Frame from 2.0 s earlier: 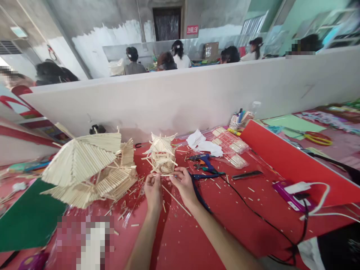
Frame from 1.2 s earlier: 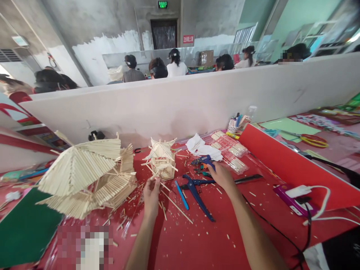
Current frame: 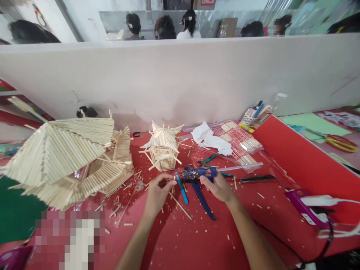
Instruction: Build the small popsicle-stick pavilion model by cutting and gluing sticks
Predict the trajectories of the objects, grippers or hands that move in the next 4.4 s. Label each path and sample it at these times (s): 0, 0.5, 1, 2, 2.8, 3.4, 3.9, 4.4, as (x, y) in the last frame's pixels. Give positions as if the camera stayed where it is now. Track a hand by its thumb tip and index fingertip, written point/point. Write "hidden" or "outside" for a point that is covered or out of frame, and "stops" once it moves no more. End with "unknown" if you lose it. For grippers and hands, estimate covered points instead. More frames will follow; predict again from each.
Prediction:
blue hot glue gun: (201, 174) (201, 174) (201, 176) (200, 182) (200, 181) (201, 180) (200, 179) (200, 176)
short wooden stick: (172, 189) (171, 190) (171, 187) (163, 178) stops
left hand: (177, 181)/(174, 181) (177, 182)/(175, 181) (174, 179)/(171, 178) (157, 172)/(151, 174) stops
right hand: (198, 175)/(201, 184) (198, 175)/(200, 184) (200, 179)/(197, 180) (195, 185)/(203, 188) (195, 183)/(203, 186) (196, 184)/(201, 186) (196, 183)/(198, 185) (196, 180)/(194, 180)

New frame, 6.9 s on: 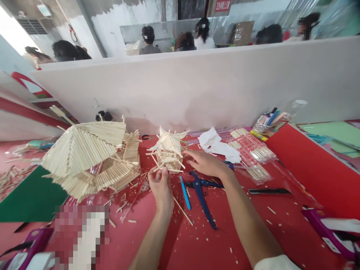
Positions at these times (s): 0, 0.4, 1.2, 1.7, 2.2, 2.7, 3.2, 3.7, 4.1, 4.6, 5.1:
left hand: (166, 168)/(156, 171) (168, 167)/(158, 172) (166, 167)/(157, 170) (166, 166)/(158, 169) (164, 165)/(156, 170) (173, 168)/(160, 169) stops
right hand: (190, 161)/(178, 155) (190, 161)/(178, 155) (189, 161)/(178, 157) (187, 167)/(177, 159) (183, 171)/(174, 162) (183, 167)/(175, 163) (183, 165)/(177, 165) stops

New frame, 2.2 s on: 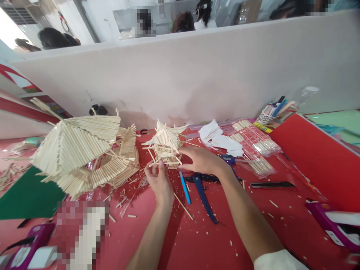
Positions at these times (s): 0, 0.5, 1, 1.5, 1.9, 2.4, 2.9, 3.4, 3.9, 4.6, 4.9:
left hand: (162, 161)/(153, 166) (171, 163)/(158, 164) (170, 162)/(157, 164) (170, 162)/(157, 164) (170, 162)/(157, 164) (171, 163)/(157, 164) (171, 162)/(158, 163) (170, 162)/(156, 164) (170, 162)/(157, 164) (168, 163)/(156, 164) (165, 163)/(155, 164)

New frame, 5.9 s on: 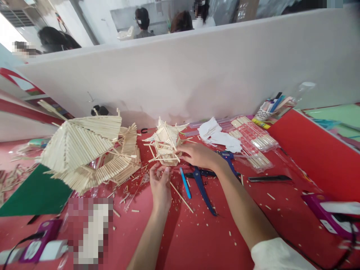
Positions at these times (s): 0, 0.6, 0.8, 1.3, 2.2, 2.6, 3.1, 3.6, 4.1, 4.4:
left hand: (168, 168)/(159, 166) (141, 224)/(146, 213) (101, 230)/(105, 213) (97, 227)/(96, 211) (83, 246)/(81, 234) (71, 262)/(86, 231) (70, 258)/(88, 227) (79, 243)/(90, 216) (87, 242)/(98, 215) (96, 240)/(108, 214)
right hand: (182, 156)/(174, 156) (207, 169)/(193, 167) (202, 174)/(194, 174) (207, 175)/(199, 176) (204, 178)/(195, 178) (203, 178)/(194, 179) (201, 178)/(192, 180) (200, 179)/(190, 181) stops

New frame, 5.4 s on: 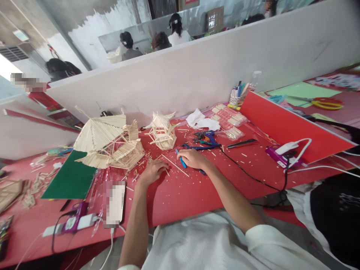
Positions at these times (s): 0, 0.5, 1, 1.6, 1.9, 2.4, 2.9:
short wooden stick: hidden hidden hidden hidden (163, 161) (169, 156) (167, 155)
left hand: (164, 167)/(169, 169) (164, 168)/(169, 168) (162, 169)/(167, 170) (166, 163)/(168, 164) (164, 158)/(165, 156) (163, 157)/(163, 153) (160, 155)/(161, 153)
right hand: (183, 156)/(178, 160) (178, 162)/(174, 167) (172, 172)/(170, 174) (175, 168)/(172, 168) (173, 162)/(170, 163) (177, 155)/(172, 154) (174, 157)/(172, 157)

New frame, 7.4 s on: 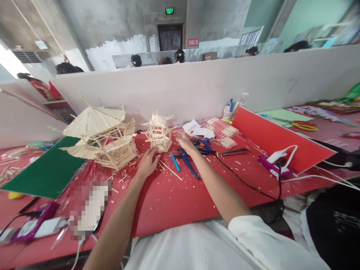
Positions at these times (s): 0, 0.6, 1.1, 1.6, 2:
left hand: (159, 155)/(159, 148) (157, 155)/(156, 146) (153, 158)/(159, 151) (146, 161)/(156, 152) (148, 161)/(156, 158)
right hand: (175, 138)/(173, 132) (170, 142)/(169, 142) (167, 142)/(167, 142) (164, 145)/(167, 147) (167, 145)/(167, 145)

